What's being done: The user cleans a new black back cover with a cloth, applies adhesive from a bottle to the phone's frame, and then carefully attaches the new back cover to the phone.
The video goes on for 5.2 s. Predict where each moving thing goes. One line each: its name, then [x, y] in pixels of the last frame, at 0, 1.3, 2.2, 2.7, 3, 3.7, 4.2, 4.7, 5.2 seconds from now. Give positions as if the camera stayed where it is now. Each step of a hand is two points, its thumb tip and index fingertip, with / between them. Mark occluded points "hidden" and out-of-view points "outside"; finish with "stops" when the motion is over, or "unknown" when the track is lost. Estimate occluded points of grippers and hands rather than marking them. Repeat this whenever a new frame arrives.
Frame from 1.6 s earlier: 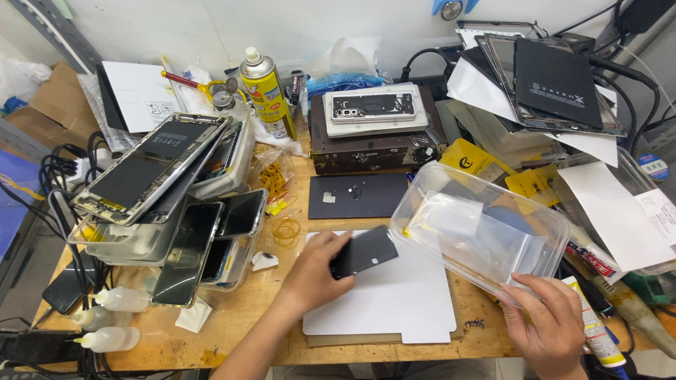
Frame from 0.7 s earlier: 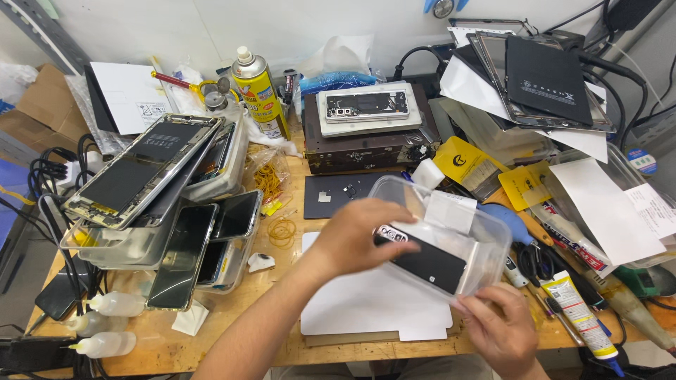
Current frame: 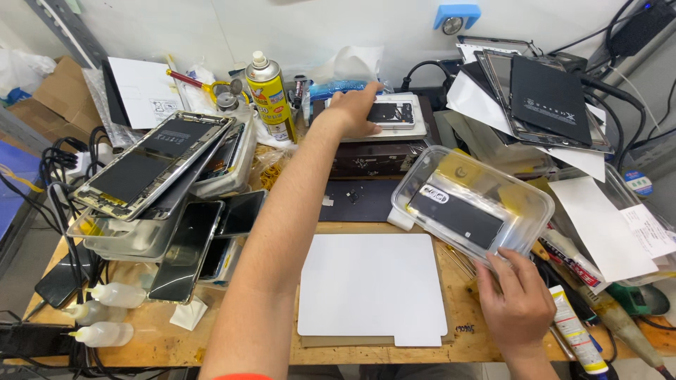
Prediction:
black phone back cover: [456, 215] [633, 218] [627, 217] stops
clear plastic container: [472, 206] [660, 213] [624, 214] stops
small white block: [400, 217] [400, 217] [513, 192] [521, 196] stops
silver phone with exposed back: [382, 113] [382, 113] [382, 113] [382, 113] [382, 113] [382, 113] [388, 110] [398, 187] [381, 280]
left hand: [379, 130]/[382, 88] [388, 130]/[382, 96] [327, 248]/[329, 238] [347, 299]/[347, 257] [377, 316]/[373, 266] [392, 120]/[389, 83] [396, 130]/[392, 95] [400, 192]/[402, 190] [409, 291]/[411, 284]
right hand: [480, 256]/[493, 253] [617, 274]/outside [503, 200]/[522, 185] [470, 296]/[475, 268] [469, 282]/[478, 259] [419, 290]/[420, 286] [420, 289]/[421, 285] [440, 285]/[444, 273] [424, 299]/[418, 280]

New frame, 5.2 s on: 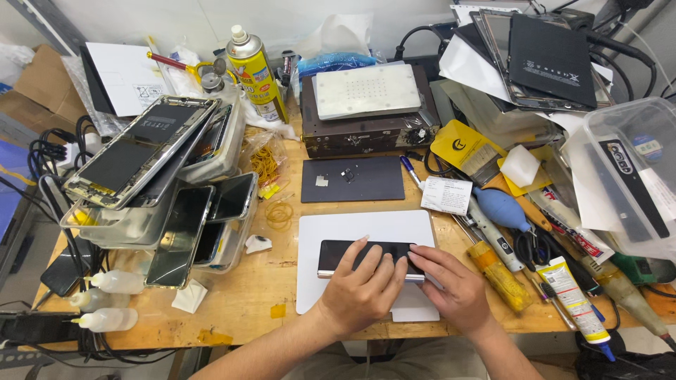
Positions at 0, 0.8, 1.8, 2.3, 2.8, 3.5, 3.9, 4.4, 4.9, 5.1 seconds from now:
silver phone with exposed back: [372, 260] [369, 105] [362, 91] stops
left hand: [399, 270]/[402, 262] [336, 126]/[319, 101] [366, 167]/[355, 146] [333, 251]/[321, 232] [315, 273]/[312, 258] [362, 266]/[366, 247] [366, 264]/[363, 243] [370, 266]/[370, 251] [364, 261]/[367, 237] [367, 262]/[369, 240]
right hand: [418, 277]/[411, 258] [406, 87]/[411, 92] outside unknown

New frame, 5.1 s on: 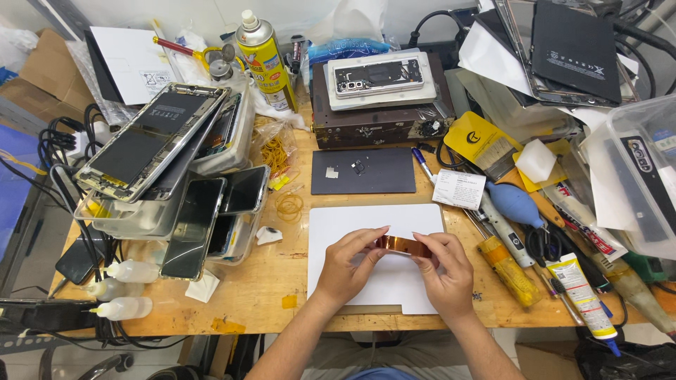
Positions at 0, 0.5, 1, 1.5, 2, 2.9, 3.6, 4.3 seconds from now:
roll of amber tape: [402, 245] [404, 247] [402, 253] [404, 254] [407, 237] [409, 239] [406, 245] [393, 256]
left hand: [383, 251]/[386, 228] [385, 246]/[398, 240] [388, 251]/[384, 258] [388, 246]/[384, 249] [393, 250]/[386, 240] [390, 247]/[378, 232] [383, 242]/[372, 227] [372, 245]/[373, 252]
right hand: [416, 255]/[417, 235] [422, 248]/[416, 232] [420, 250]/[412, 237] [410, 268]/[409, 244] [405, 264]/[411, 247] [406, 263]/[415, 245] [401, 267]/[413, 247] [385, 273]/[397, 279]

